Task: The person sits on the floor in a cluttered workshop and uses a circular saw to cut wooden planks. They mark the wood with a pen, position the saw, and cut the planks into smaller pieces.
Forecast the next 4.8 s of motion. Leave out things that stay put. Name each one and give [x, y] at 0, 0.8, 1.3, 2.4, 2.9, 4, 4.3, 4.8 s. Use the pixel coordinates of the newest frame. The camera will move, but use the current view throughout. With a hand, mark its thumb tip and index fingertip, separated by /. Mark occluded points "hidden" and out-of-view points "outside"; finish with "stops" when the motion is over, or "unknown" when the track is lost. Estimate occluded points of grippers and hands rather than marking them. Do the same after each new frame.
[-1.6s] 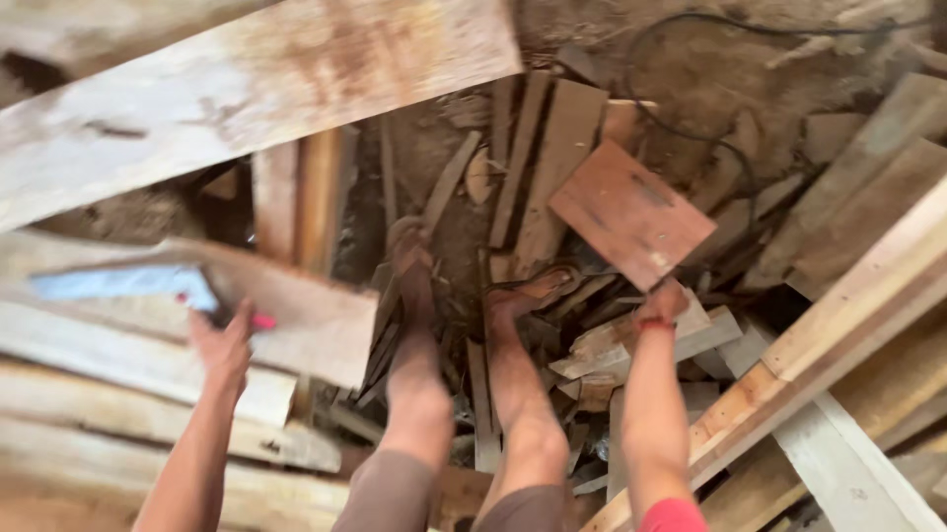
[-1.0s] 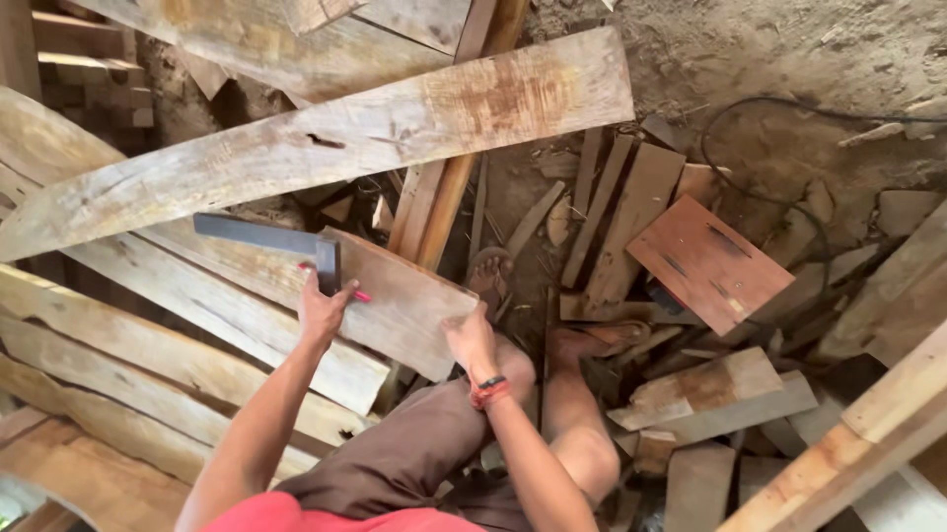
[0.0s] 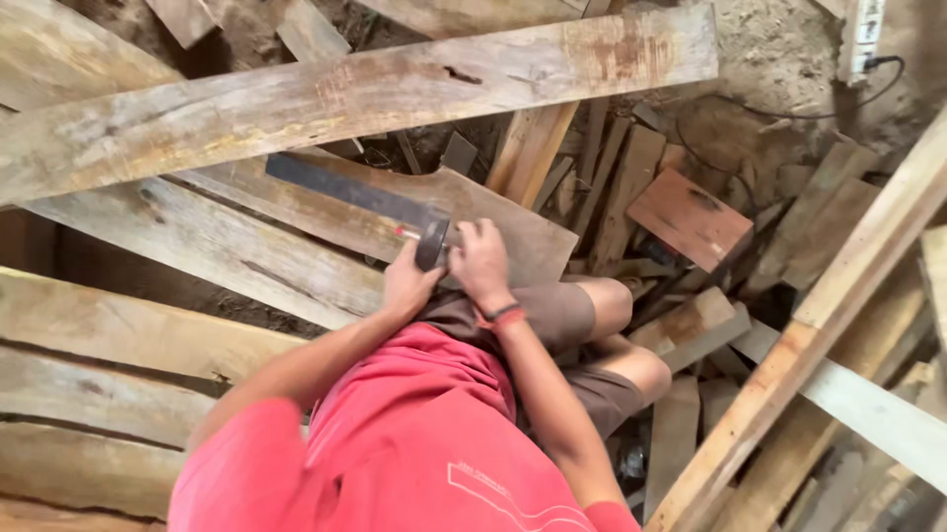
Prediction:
metal try square: [377, 204] [391, 258] [392, 258] [392, 258] [377, 250] [634, 120] [675, 134] [645, 92]
pink and white pen: [408, 233] [557, 181] [601, 248] [588, 291] [486, 258] [497, 265] stops
long tapered plank with a knot hole: [355, 100] [355, 100] [439, 84] [381, 9] [480, 76] stops
left hand: [445, 266]/[427, 250] [319, 310]/[337, 283] [347, 153]/[382, 56] outside [270, 290]/[304, 274] [489, 166]/[552, 138] [521, 177]/[550, 134] [507, 200]/[549, 147]
right hand: [453, 249]/[458, 226] [561, 190]/[564, 191] [597, 249]/[602, 242] [585, 286]/[584, 274] [459, 253]/[462, 253] [695, 277]/[692, 285] [745, 253]/[723, 255] [717, 237]/[710, 233]

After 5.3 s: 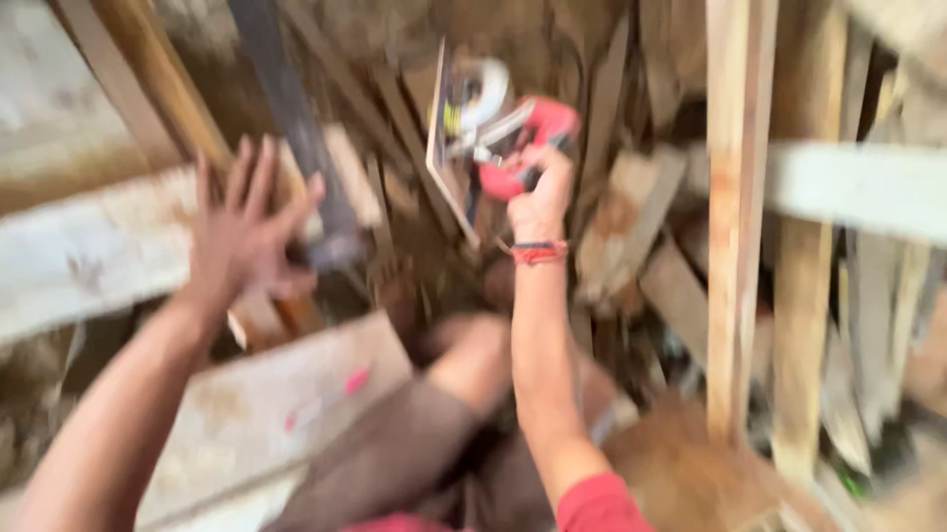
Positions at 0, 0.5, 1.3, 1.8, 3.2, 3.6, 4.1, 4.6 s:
red circular saw with wooden base plate: [496, 136] [469, 256] [448, 260] [455, 260] [451, 206] [440, 176] [390, 138] [462, 134]
metal try square: [303, 148] [319, 185] [325, 197] [331, 210] [320, 189] [316, 189] [320, 187] [276, 148]
left hand: [320, 290]/[321, 183] [327, 283]/[317, 167] [313, 280]/[313, 168] [313, 290]/[305, 177] [307, 287]/[297, 180] [307, 284]/[297, 179] [314, 282]/[297, 178] [290, 288]/[275, 179]
right hand: [538, 141]/[535, 129] [495, 308]/[499, 272] [452, 323]/[456, 319] [444, 324]/[454, 311] [437, 269]/[450, 250] [424, 227]/[442, 212] [387, 135]/[405, 119] [475, 117]/[488, 115]

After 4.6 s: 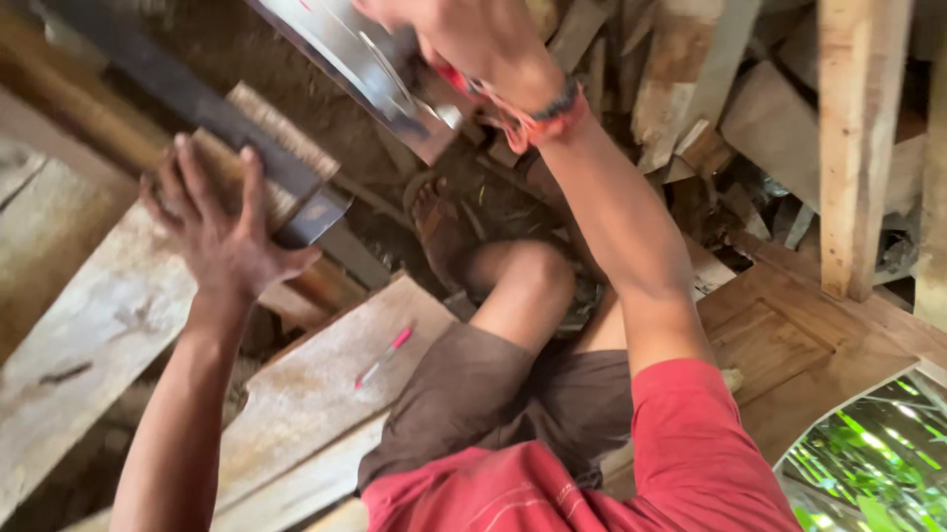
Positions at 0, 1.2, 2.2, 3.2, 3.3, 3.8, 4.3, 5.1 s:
red circular saw with wooden base plate: [377, 59] outside outside stops
metal try square: [222, 126] [289, 105] [267, 296] [246, 490] [259, 510] stops
pink and white pen: [383, 356] [383, 356] [383, 356] [327, 92] [421, 172] [528, 284] [465, 529] [398, 247]
long tapered plank with a knot hole: [104, 325] [104, 325] [104, 325] [2, 442] [29, 482] [119, 484] outside [114, 397]
left hand: [314, 251]/[245, 153] [304, 249]/[223, 162] [295, 275]/[287, 225] [358, 430]/[335, 423] [225, 435]/[216, 422] outside outside [151, 340]/[105, 329]
right hand: [394, 21]/[417, 4] outside [405, 275]/[402, 266] [315, 96]/[316, 83] [409, 173]/[409, 164] [497, 278]/[500, 259] [471, 440]/[432, 368] [359, 213]/[380, 223]

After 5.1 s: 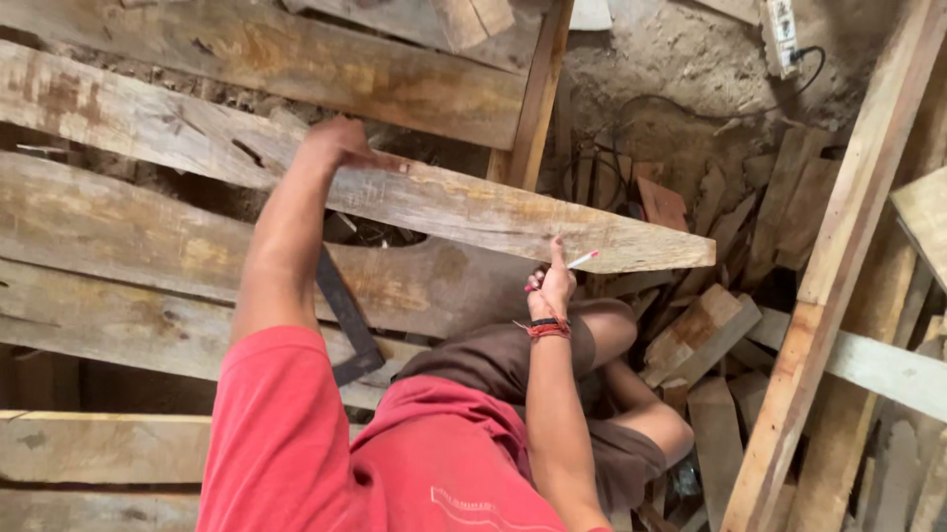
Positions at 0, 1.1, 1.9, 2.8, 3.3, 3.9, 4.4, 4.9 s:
metal try square: [345, 315] [345, 315] [345, 315] [345, 315] [345, 315] [324, 281] [321, 298] [321, 298]
pink and white pen: [574, 265] [564, 219] [642, 227] [636, 235] [636, 223] [599, 256] [458, 302] [512, 293]
long tapered plank with a knot hole: [340, 174] [341, 151] [336, 151] [396, 166] [338, 145] [437, 171] stops
left hand: [408, 174]/[358, 147] [306, 131]/[319, 137] [310, 137]/[314, 140] [302, 155]/[316, 159] [311, 135]/[324, 145] [371, 353]/[360, 319] [441, 340]/[436, 328] [468, 333]/[460, 334]
right hand: [558, 236]/[550, 254] [539, 212]/[533, 221] [627, 202]/[626, 205] [619, 224]/[615, 234] [623, 202]/[618, 214] [569, 254]/[570, 252] [438, 312]/[429, 316] [516, 285]/[504, 295]

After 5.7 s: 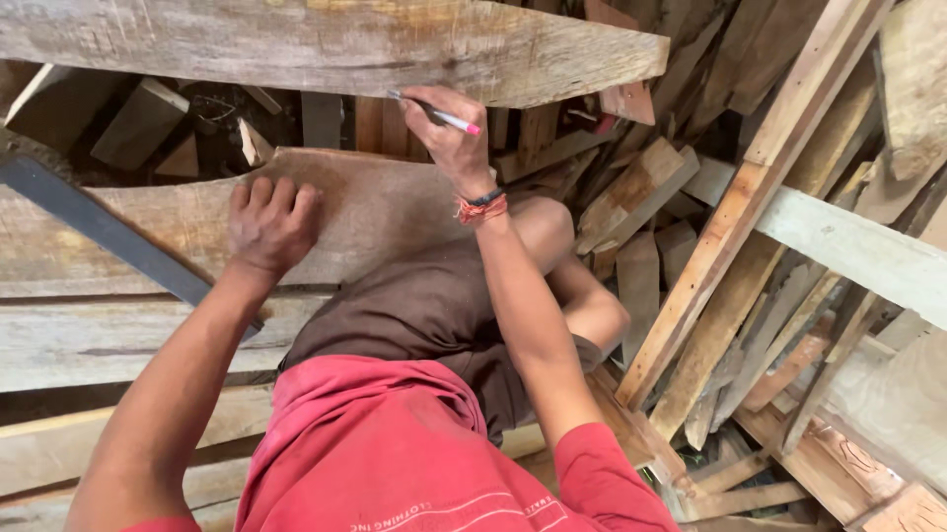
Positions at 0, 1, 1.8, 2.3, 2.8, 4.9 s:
pink and white pen: [438, 114] [451, 84] [431, 63] [384, 222] [389, 254] [347, 230]
long tapered plank with a knot hole: [281, 37] [281, 37] [281, 37] [281, 37] [281, 37] [396, 12]
left hand: [315, 196]/[303, 201] [313, 209]/[302, 213] [312, 215]/[302, 213] [319, 217]/[304, 227] [348, 262]/[343, 234] [250, 47]/outside
right hand: [405, 105]/[406, 97] [420, 69]/[419, 59] [404, 28]/[402, 24] [349, 235]/[346, 225] [365, 275]/[363, 267] [623, 96]/[621, 79]

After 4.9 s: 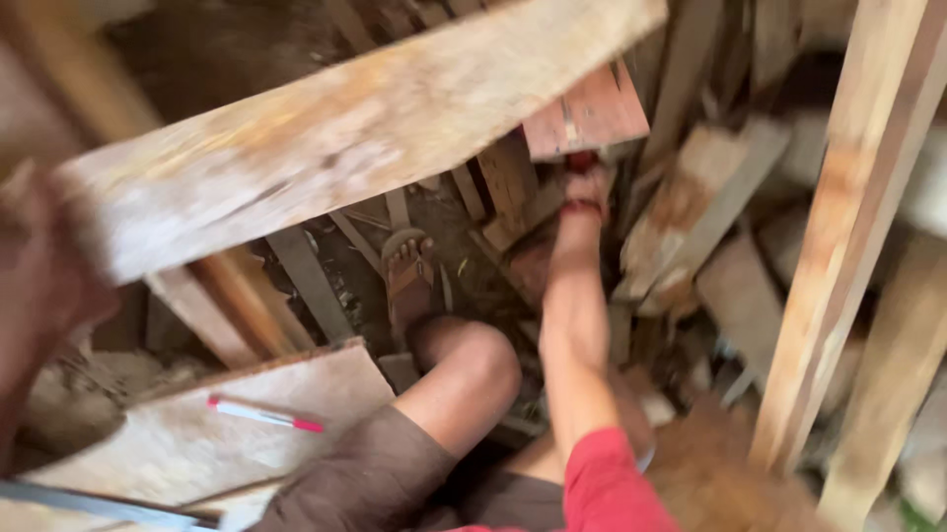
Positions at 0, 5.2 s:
red circular saw with wooden base plate: [584, 118] [432, 94]
right hand: [604, 107]/[596, 86] [326, 44]/[349, 89]

